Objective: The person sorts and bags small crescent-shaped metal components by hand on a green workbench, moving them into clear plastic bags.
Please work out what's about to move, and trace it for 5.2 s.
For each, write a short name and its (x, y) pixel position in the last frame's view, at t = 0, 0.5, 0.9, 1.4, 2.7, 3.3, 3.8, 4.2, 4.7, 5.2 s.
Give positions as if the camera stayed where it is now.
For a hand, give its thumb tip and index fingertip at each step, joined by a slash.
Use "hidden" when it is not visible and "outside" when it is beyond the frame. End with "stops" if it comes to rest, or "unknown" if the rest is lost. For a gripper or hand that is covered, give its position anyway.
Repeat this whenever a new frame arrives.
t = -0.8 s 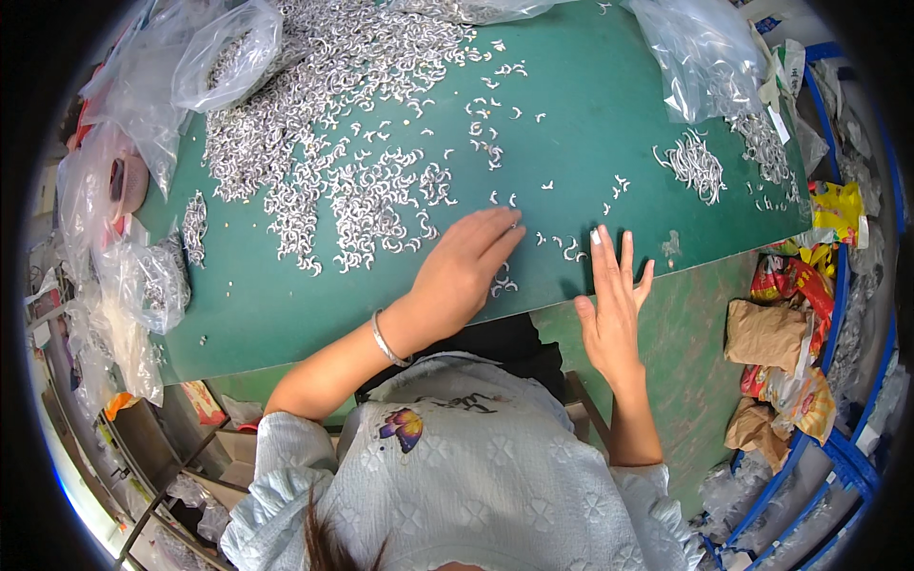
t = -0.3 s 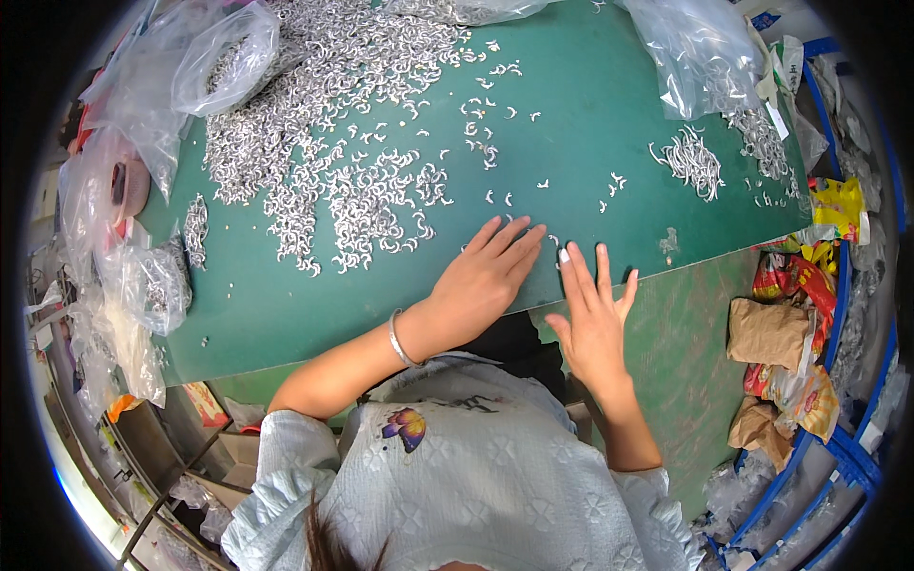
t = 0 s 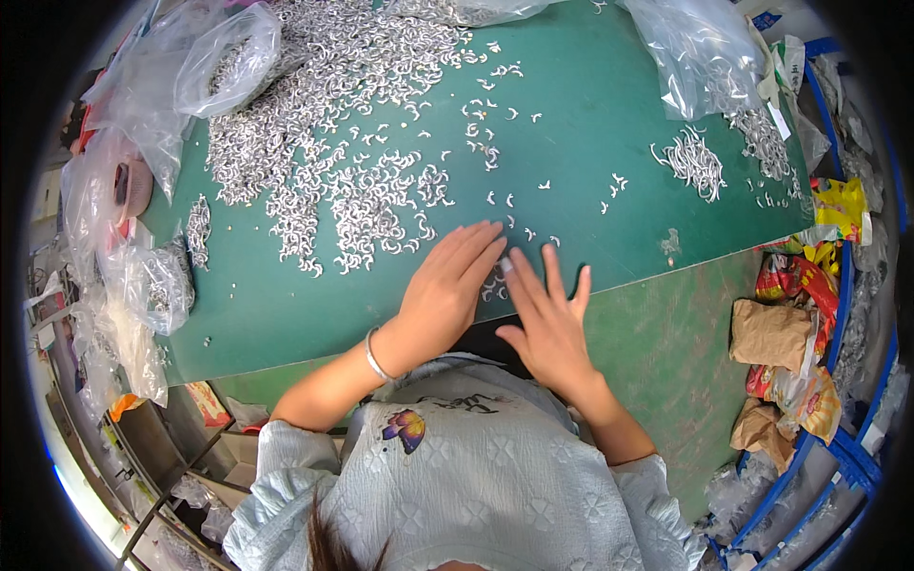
small bunch of crescent metal pieces: (494, 285) (474, 264) (501, 284) stops
left hand: (473, 278)/(503, 242) (499, 313)/(515, 287) (489, 296)/(505, 273) (458, 236)/(493, 188) (463, 236)/(509, 191) (466, 237)/(499, 199) (461, 248)/(499, 210) (473, 257)/(498, 228) (484, 239)/(501, 211) (490, 239)/(521, 205)
right hand: (503, 325)/(514, 265) (509, 248)/(499, 201) (578, 209)/(579, 164) (532, 226)/(526, 174) (539, 275)/(537, 215) (525, 281)/(528, 220) (523, 290)/(519, 235) (530, 297)/(529, 244) (515, 307)/(513, 250) (530, 299)/(536, 235)

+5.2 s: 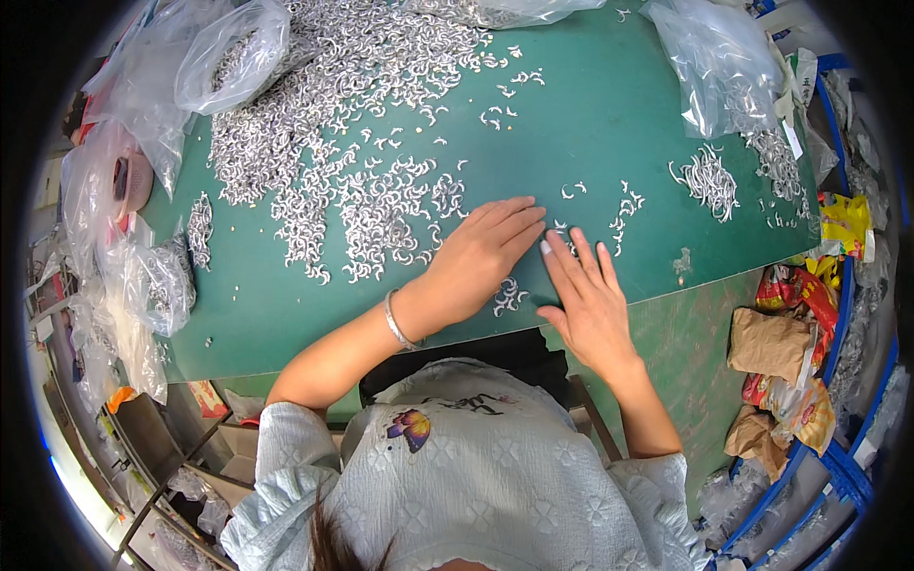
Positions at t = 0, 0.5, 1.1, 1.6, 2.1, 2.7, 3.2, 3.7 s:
left hand: (505, 251)/(539, 219) (503, 255)/(542, 220) (487, 250)/(520, 219) (505, 309)/(541, 280) (498, 297)/(521, 270) (436, 311)/(448, 280) (429, 228)/(429, 175) (251, 317)/(238, 290)
right hand: (540, 311)/(550, 249) (557, 259)/(569, 194) (544, 330)/(561, 260) (571, 256)/(579, 204) (606, 216)/(612, 172) (484, 326)/(486, 257) (439, 345)/(428, 282) (331, 364)/(303, 312)

